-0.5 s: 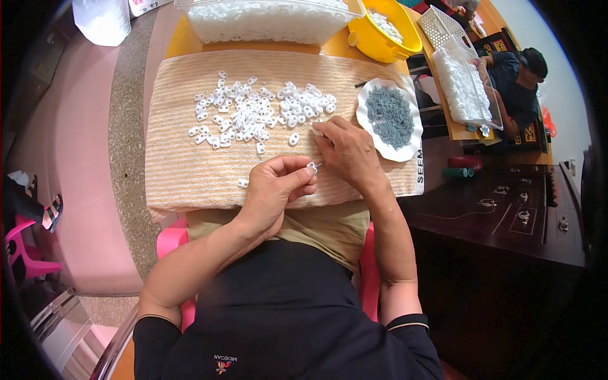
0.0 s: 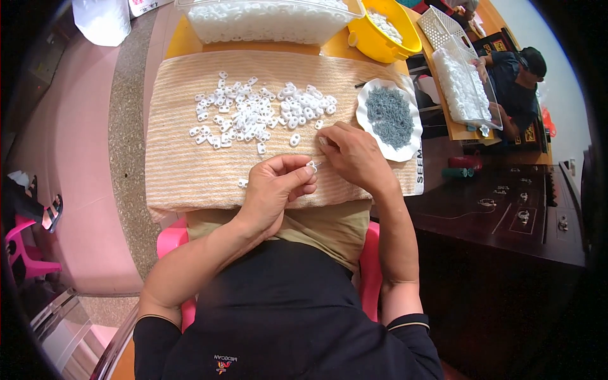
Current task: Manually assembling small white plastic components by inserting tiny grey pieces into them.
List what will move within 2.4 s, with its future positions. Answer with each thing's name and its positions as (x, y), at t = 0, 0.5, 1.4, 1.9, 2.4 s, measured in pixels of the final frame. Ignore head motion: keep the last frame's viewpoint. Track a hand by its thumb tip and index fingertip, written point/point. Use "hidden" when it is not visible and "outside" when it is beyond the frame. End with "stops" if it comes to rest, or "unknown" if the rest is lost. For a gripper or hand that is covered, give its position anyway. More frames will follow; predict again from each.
white oval two-hole plastic shell: (323, 141) (330, 155) (326, 163) (323, 165) (321, 166)
right hand: (327, 144)/(327, 137) (330, 162)/(328, 147) (329, 171)/(322, 154) (328, 174)/(320, 156) (324, 176)/(317, 160)

